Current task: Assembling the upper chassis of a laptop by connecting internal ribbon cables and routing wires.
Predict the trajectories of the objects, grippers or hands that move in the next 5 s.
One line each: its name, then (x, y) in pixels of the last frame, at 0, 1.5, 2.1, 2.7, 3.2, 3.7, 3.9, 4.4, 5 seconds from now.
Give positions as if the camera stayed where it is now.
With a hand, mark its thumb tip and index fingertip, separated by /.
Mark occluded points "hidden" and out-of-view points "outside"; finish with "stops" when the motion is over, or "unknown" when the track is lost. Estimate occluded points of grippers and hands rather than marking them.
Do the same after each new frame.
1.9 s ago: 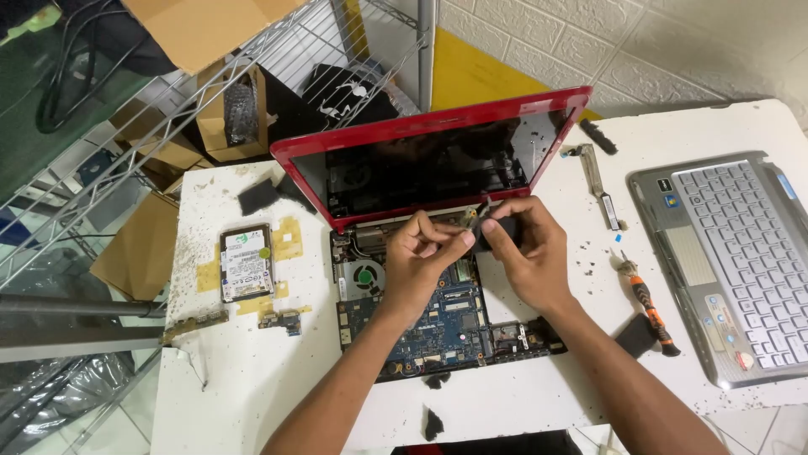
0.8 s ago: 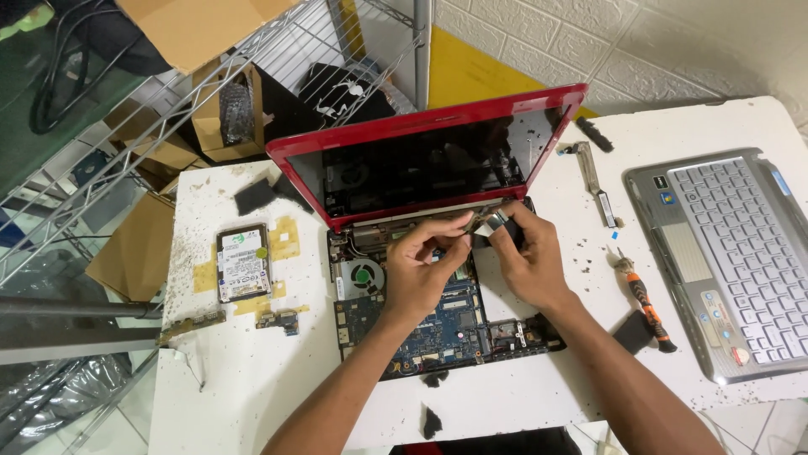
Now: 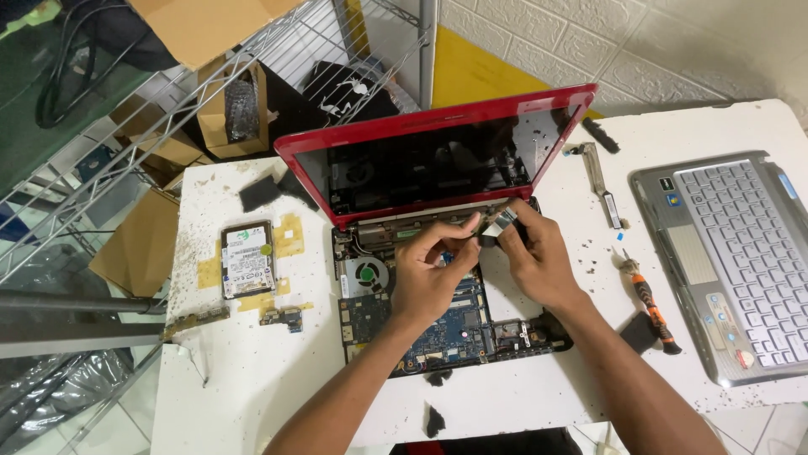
black foam piece: (509, 233) (505, 227) (535, 209) (539, 221) (536, 223) stops
left hand: (481, 239)/(479, 228) (487, 252)/(486, 233) (495, 252)/(488, 235) (494, 254)/(491, 213) (492, 249)/(485, 208) (486, 239)/(480, 218) (470, 235)/(480, 235) (471, 239)/(449, 236) (478, 244)/(478, 247)
right hand: (499, 220)/(486, 234) (497, 232)/(499, 242) (561, 200)/(545, 217) (509, 207)/(509, 223) (512, 216)/(514, 230) (508, 213)/(500, 222) (508, 221)/(497, 230) (512, 219)/(496, 210) (514, 215)/(500, 211)

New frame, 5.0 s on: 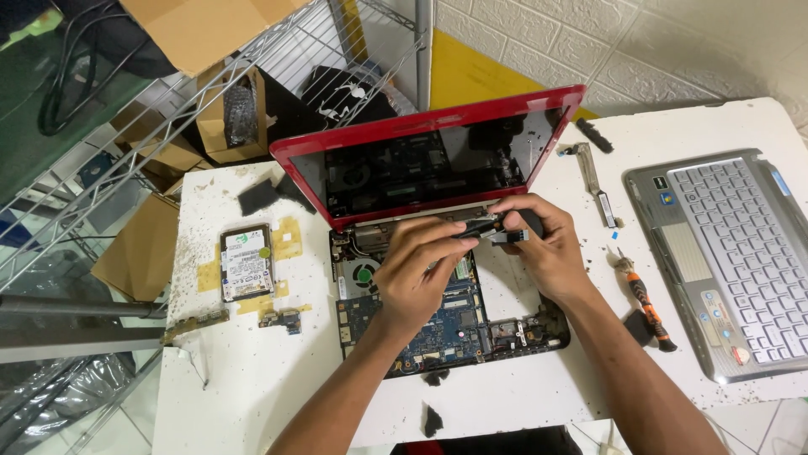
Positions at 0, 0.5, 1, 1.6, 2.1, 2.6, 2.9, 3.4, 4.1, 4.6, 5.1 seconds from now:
small circuit board with ribbon cable: (476, 227) (474, 226) (471, 226) (471, 229) (475, 228) (462, 233) (460, 240) (464, 226) (472, 218) (476, 226) (478, 228)
black foam piece: (528, 224) (528, 224) (523, 231) (523, 232) (519, 230) (504, 220) (510, 230) (511, 235) (521, 214) (511, 231) (516, 235)
left hand: (471, 240)/(470, 243) (468, 236)/(456, 224) (461, 231)/(449, 234) (466, 233)/(461, 213) (477, 238)/(479, 219) (469, 241)/(468, 240) (472, 251)/(470, 251) (463, 233)/(470, 216) (468, 237)/(460, 199) (481, 251)/(472, 209) (485, 258)/(474, 213)
right hand: (506, 212)/(493, 208) (510, 214)/(495, 209) (502, 226)/(489, 219) (502, 226)/(485, 219) (506, 220)/(488, 218) (504, 217)/(502, 208) (487, 234)/(489, 226) (483, 239)/(485, 227) (508, 215)/(501, 206) (490, 223)/(496, 221) (494, 222)/(502, 221)

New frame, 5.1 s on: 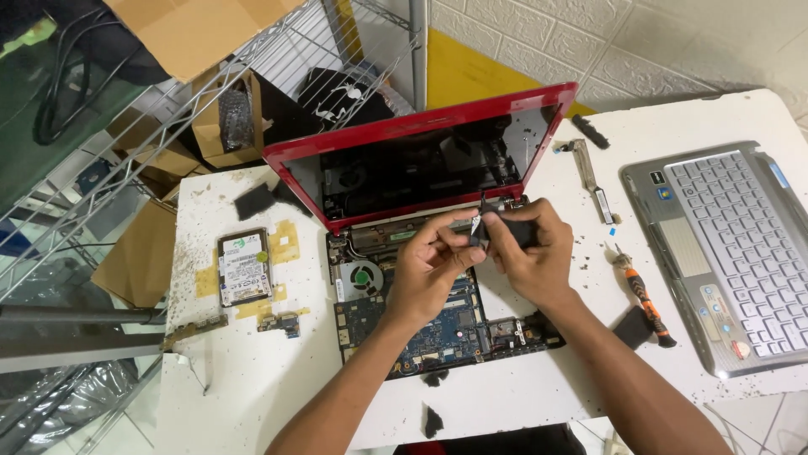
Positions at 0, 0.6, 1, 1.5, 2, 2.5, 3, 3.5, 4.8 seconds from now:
left hand: (481, 257)/(469, 212) (476, 251)/(463, 210) (477, 251)/(464, 209) (481, 256)/(472, 212) (477, 254)/(468, 210) (482, 260)/(472, 216) (482, 257)/(468, 210) (481, 253)/(474, 222) (466, 240)/(454, 210)
right hand: (489, 221)/(497, 219) (483, 224)/(488, 222) (485, 224)/(493, 224) (490, 214)/(502, 217) (480, 232)/(491, 234) (489, 227)/(505, 231) (485, 231)/(500, 232) (486, 227)/(501, 226) (479, 259)/(477, 241)

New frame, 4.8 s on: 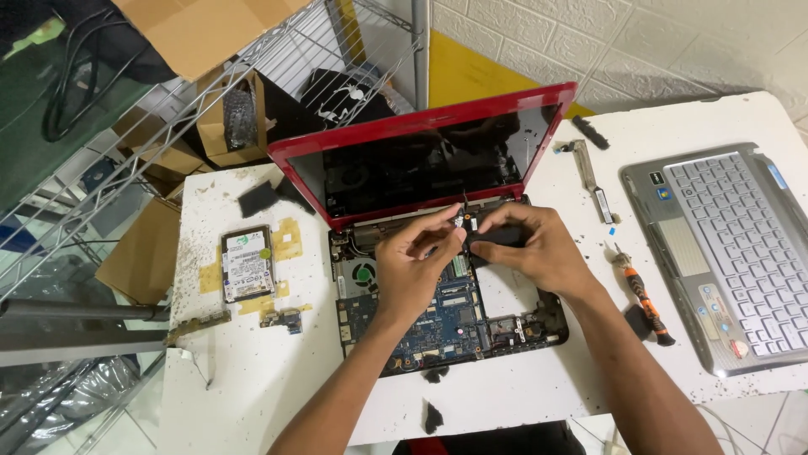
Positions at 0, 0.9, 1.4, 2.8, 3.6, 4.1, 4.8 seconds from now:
black foam piece: (499, 238) (498, 240) (511, 235) (504, 226) (503, 232) (509, 236) (524, 222)
left hand: (466, 237)/(454, 207) (463, 238)/(453, 221) (460, 235)/(451, 215) (462, 239)/(453, 211) (470, 239)/(463, 241) (469, 242)/(458, 245) (473, 245)/(463, 251)
right hand: (479, 256)/(476, 238) (475, 260)/(473, 242) (486, 256)/(484, 238) (483, 217)/(481, 206) (488, 224)/(474, 233) (495, 227)/(472, 238) (508, 210)/(485, 220)

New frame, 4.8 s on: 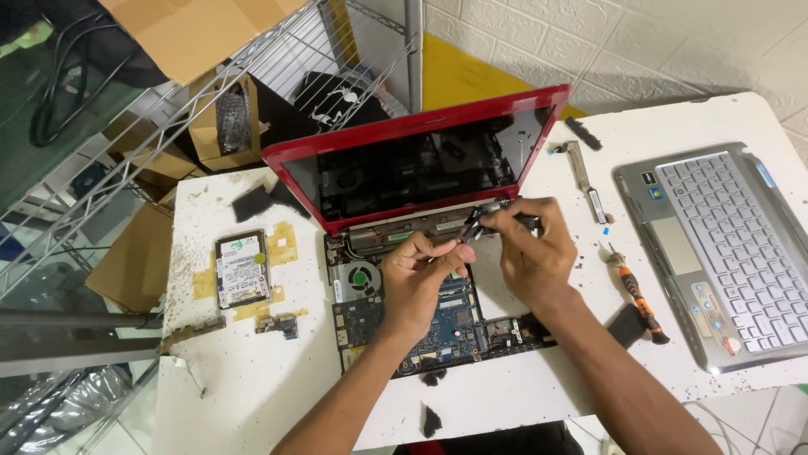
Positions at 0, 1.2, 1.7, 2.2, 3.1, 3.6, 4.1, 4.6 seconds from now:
small circuit board with ribbon cable: (470, 227) (471, 223) (455, 208) (468, 215) (471, 219) (461, 223) (455, 223) (449, 224)
black foam piece: (519, 222) (510, 231) (497, 227) (494, 236) (493, 232) (493, 233) (490, 224) (482, 228)
left hand: (469, 246)/(458, 253) (470, 248)/(457, 256) (454, 235)/(443, 243) (464, 242)/(461, 254) (471, 245)/(457, 245) (465, 239)/(463, 229) (463, 249)/(455, 212) (461, 251)/(445, 207)
right hand: (502, 211)/(480, 221) (489, 224)/(470, 235) (488, 219)/(486, 208) (471, 231)/(476, 221) (477, 221)/(467, 219) (472, 224)/(470, 218) (469, 231)/(474, 213) (468, 228)/(460, 214)

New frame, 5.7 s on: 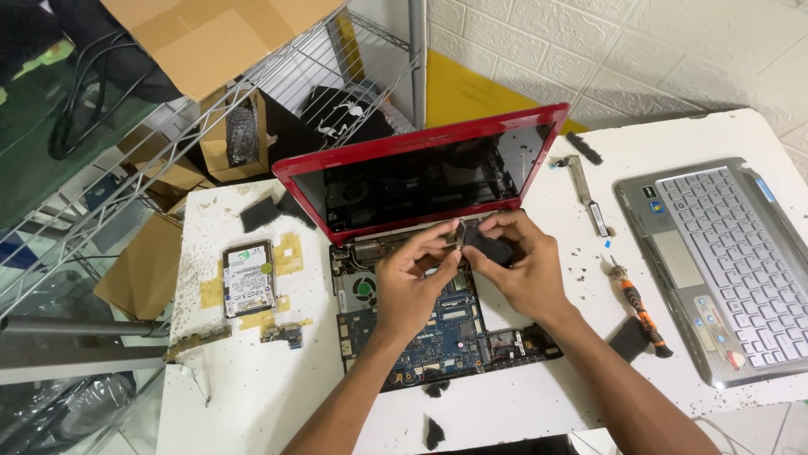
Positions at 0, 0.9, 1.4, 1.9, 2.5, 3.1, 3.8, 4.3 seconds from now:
small circuit board with ribbon cable: (456, 238) (473, 242) (458, 241) (476, 253) (476, 256) (478, 260) (477, 262) (466, 251)
black foam piece: (489, 245) (510, 234) (516, 238) (511, 242) (508, 246) (513, 247) (514, 253) (523, 234)
left hand: (460, 257)/(452, 219) (480, 269)/(467, 231) (462, 254)/(457, 225) (464, 255)/(477, 245) (465, 259)/(476, 254) (468, 261)/(481, 256) (464, 263)/(477, 259) (471, 266)/(458, 233)
right hand: (465, 252)/(483, 230) (482, 234)/(494, 234) (498, 243)/(497, 236) (480, 243)/(481, 246) (480, 247)/(482, 250) (480, 252)/(481, 254) (483, 257)/(484, 256) (507, 233)/(505, 231)

